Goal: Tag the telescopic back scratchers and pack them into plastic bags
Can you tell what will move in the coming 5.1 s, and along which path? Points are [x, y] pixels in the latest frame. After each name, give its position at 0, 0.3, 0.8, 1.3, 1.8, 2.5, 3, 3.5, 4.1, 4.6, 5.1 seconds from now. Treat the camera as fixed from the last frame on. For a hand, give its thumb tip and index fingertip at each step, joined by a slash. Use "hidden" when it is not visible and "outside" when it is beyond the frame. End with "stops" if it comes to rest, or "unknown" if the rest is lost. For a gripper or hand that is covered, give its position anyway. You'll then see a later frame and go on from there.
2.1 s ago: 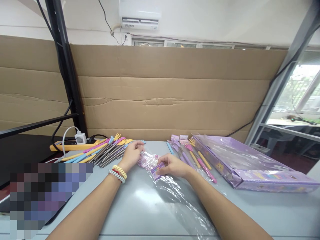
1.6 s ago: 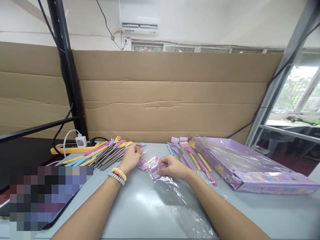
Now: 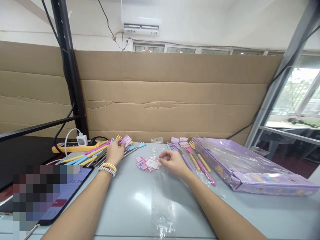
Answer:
empty clear plastic bag: [161, 187] [163, 185] [152, 167] [155, 154] [215, 129] [221, 147] [221, 160] hidden hidden hidden hidden
small purple paper tag: [126, 141] [146, 154] [147, 160] hidden hidden hidden hidden hidden hidden hidden hidden
purple telescopic back scratcher: [185, 157] [185, 157] [185, 157] [185, 157] [185, 157] [185, 157] [185, 157] [185, 157] [185, 157] [180, 150] [180, 150]
clear plastic bag with pink label: [186, 161] [186, 161] [186, 161] [186, 161] [186, 161] [186, 161] [186, 161] [186, 161] [186, 161] [181, 151] [181, 152]
left hand: [125, 142]/[125, 141] [145, 154]/[145, 154] [150, 153]/[149, 159] [155, 157]/[152, 165] [148, 153]/[147, 156] [147, 158]/[147, 160] [148, 160]/[147, 161] stops
right hand: [160, 160]/[160, 160] [164, 156]/[164, 156] [165, 156]/[162, 150] [159, 165]/[154, 155] [199, 138]/[201, 137] [207, 139]/[224, 134] [189, 143]/[188, 141] [180, 161]/[183, 163] [175, 163]/[182, 165] [178, 155]/[181, 158] [179, 157]/[182, 158]

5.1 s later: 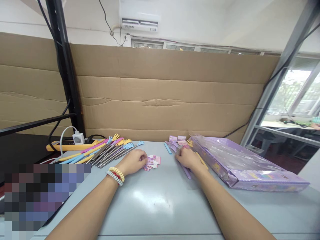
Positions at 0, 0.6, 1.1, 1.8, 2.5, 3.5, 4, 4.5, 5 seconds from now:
purple telescopic back scratcher: [179, 149] [180, 150] [166, 150] [157, 157] [162, 150] [169, 146] [171, 143] [171, 143] [167, 146]
clear plastic bag with pink label: [180, 150] [182, 154] [169, 156] [156, 164] [162, 154] [169, 150] [170, 146] [171, 145] [165, 148]
left hand: [148, 159]/[147, 161] [148, 160]/[147, 162] [154, 157]/[152, 164] [159, 155]/[153, 162] [161, 164]/[156, 164] [158, 156]/[154, 154] [146, 153]/[147, 149] [152, 154]/[150, 151] [155, 151]/[150, 153]
right hand: [178, 155]/[180, 156] [181, 152]/[181, 155] [170, 147]/[171, 151] [156, 158]/[158, 156] [162, 155]/[165, 147] [175, 140]/[177, 140] [179, 138]/[183, 140] [180, 138]/[183, 139] [174, 142]/[175, 143]

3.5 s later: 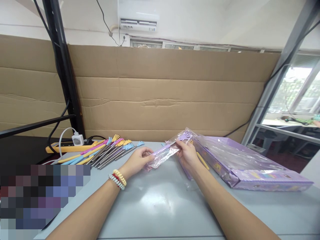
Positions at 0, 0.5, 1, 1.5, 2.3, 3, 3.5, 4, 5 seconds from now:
purple telescopic back scratcher: [169, 146] [171, 143] [171, 143] [167, 147] [166, 146] [163, 146] [162, 144] [157, 142] [141, 134]
clear plastic bag with pink label: [169, 150] [170, 146] [171, 145] [165, 148] [164, 147] [163, 146] [166, 144] [169, 142] [189, 133]
left hand: [158, 156]/[154, 154] [146, 153]/[147, 149] [152, 154]/[150, 152] [155, 151]/[150, 153] [154, 151]/[151, 152] [147, 148]/[139, 150] [147, 147]/[146, 144] [138, 146]/[140, 145] [132, 139]/[128, 148]
right hand: [175, 140]/[177, 140] [179, 138]/[183, 140] [180, 138]/[183, 139] [174, 142]/[175, 143] [174, 141]/[175, 142] [176, 139]/[176, 142] [177, 137]/[177, 142] [178, 137]/[178, 140] [204, 133]/[197, 134]

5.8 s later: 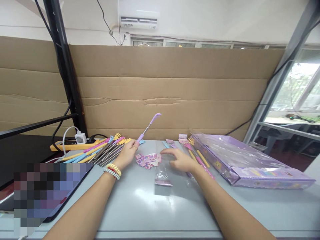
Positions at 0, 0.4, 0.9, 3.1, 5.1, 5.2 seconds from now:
purple telescopic back scratcher: [146, 130] [167, 146] [159, 149] [167, 141] [163, 139] [159, 140]
left hand: [140, 142]/[138, 148] [154, 153]/[151, 162] [150, 153]/[141, 162] [112, 135]/[112, 144] [121, 134]/[119, 142] [138, 137]/[132, 144]
right hand: [172, 163]/[159, 154] [166, 144]/[163, 150] [172, 140]/[173, 142] unknown

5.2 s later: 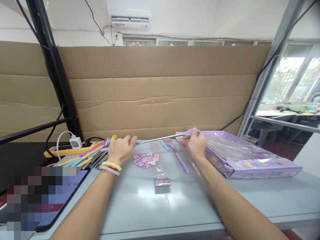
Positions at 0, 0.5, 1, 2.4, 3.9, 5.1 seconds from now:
purple telescopic back scratcher: [156, 139] [145, 153] [163, 143] [172, 157] [173, 149] [175, 149]
clear plastic bag with pink label: [161, 171] [161, 171] [161, 171] [161, 173] [157, 173] [150, 195]
left hand: [134, 138]/[129, 145] [154, 149]/[145, 151] [151, 148]/[146, 155] [162, 184]/[160, 156] [156, 159]/[156, 151] [160, 163]/[158, 156]
right hand: [194, 128]/[189, 135] [156, 146]/[157, 155] [167, 138]/[165, 143] [163, 152]/[168, 159] [162, 151]/[173, 152] [163, 152]/[174, 150]

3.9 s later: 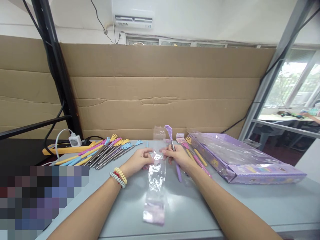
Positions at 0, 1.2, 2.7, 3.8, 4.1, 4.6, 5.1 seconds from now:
purple telescopic back scratcher: [174, 151] [176, 150] [178, 144] [187, 142] [165, 151] [188, 144] [186, 147]
clear plastic bag with pink label: [157, 175] [150, 197] [145, 201] [139, 202] [138, 198] [162, 128] [153, 135]
left hand: [156, 161]/[156, 152] [161, 165]/[158, 158] [160, 171]/[159, 159] [157, 163]/[155, 154] [160, 168]/[158, 155] [155, 155]/[154, 145] [133, 136]/[131, 140]
right hand: [162, 153]/[174, 154] [163, 154]/[175, 152] [176, 134]/[174, 145] [180, 132]/[183, 140] [158, 158]/[161, 159] [180, 135]/[185, 138] [176, 141]/[183, 136]

